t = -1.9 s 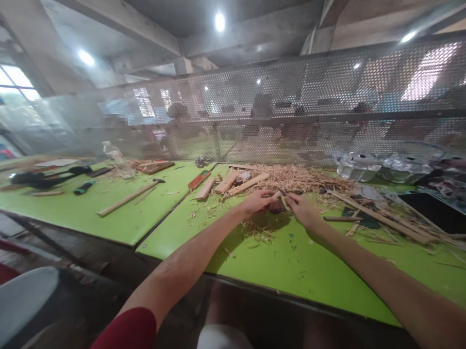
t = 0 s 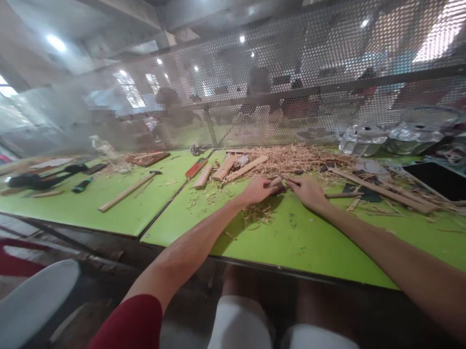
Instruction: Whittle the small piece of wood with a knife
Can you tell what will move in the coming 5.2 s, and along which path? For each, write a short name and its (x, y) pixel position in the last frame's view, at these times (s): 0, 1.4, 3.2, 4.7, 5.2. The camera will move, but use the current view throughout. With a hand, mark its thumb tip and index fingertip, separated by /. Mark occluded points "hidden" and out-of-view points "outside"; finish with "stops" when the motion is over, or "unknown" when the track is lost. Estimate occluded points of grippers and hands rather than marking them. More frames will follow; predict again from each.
small carving knife: (291, 181) (286, 183) (282, 182) (283, 180) (293, 169)
right hand: (286, 181)/(281, 180) (282, 182)/(278, 184) (285, 182)/(282, 186) (284, 178)/(285, 183) (288, 166)/(288, 178)

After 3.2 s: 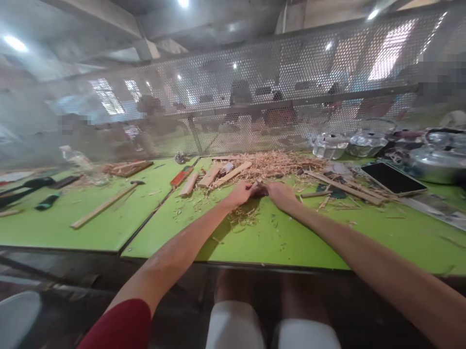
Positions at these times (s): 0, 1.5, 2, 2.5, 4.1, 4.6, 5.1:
small pale wooden stick: (255, 185) (255, 185) (258, 183) (260, 180) stops
small carving knife: (265, 186) (265, 184) (273, 173) (279, 171) (270, 183) stops
right hand: (268, 185)/(266, 189) (267, 182)/(268, 186) (269, 170)/(270, 182) (270, 167)/(278, 183) (263, 182)/(261, 183) (266, 181)/(259, 180) (267, 181)/(263, 182)

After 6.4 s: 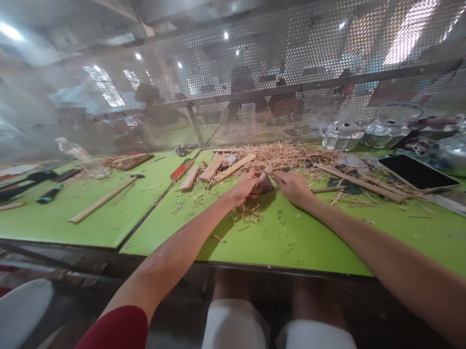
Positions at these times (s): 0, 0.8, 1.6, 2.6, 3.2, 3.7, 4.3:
right hand: (273, 175)/(268, 176) (274, 173)/(272, 177) (275, 170)/(273, 174) (271, 177)/(266, 176) (275, 173)/(272, 178) (276, 178)/(272, 180) (278, 177)/(276, 185)

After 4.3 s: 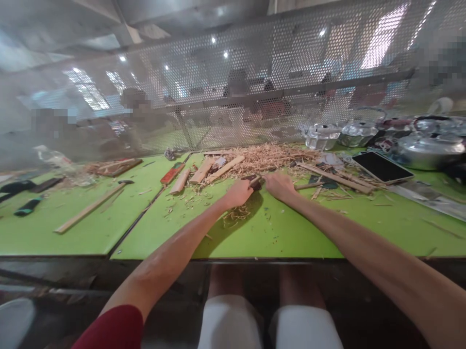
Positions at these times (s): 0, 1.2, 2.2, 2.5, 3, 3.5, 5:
small pale wooden stick: (254, 181) (254, 181) (250, 181) (251, 183) (251, 178) (259, 171) hidden
small carving knife: (262, 179) (263, 179) (260, 182) (259, 183) (264, 170) (271, 170) hidden
left hand: (250, 188)/(252, 193) (251, 188)/(252, 195) (250, 186)/(250, 194) (250, 187)/(250, 193) (251, 183)/(248, 190) (266, 175)/(260, 183) unknown

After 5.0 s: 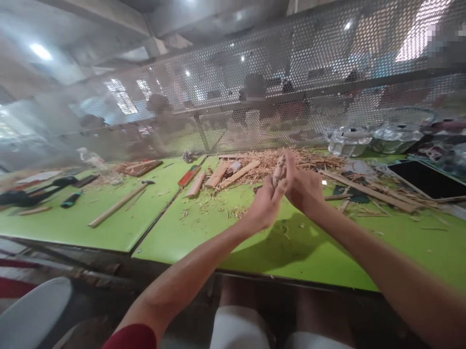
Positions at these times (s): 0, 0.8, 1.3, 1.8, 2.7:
right hand: (283, 174)/(283, 157) (277, 181)/(273, 178) (274, 180)/(267, 172) (274, 185)/(261, 173) (271, 183)/(263, 173)

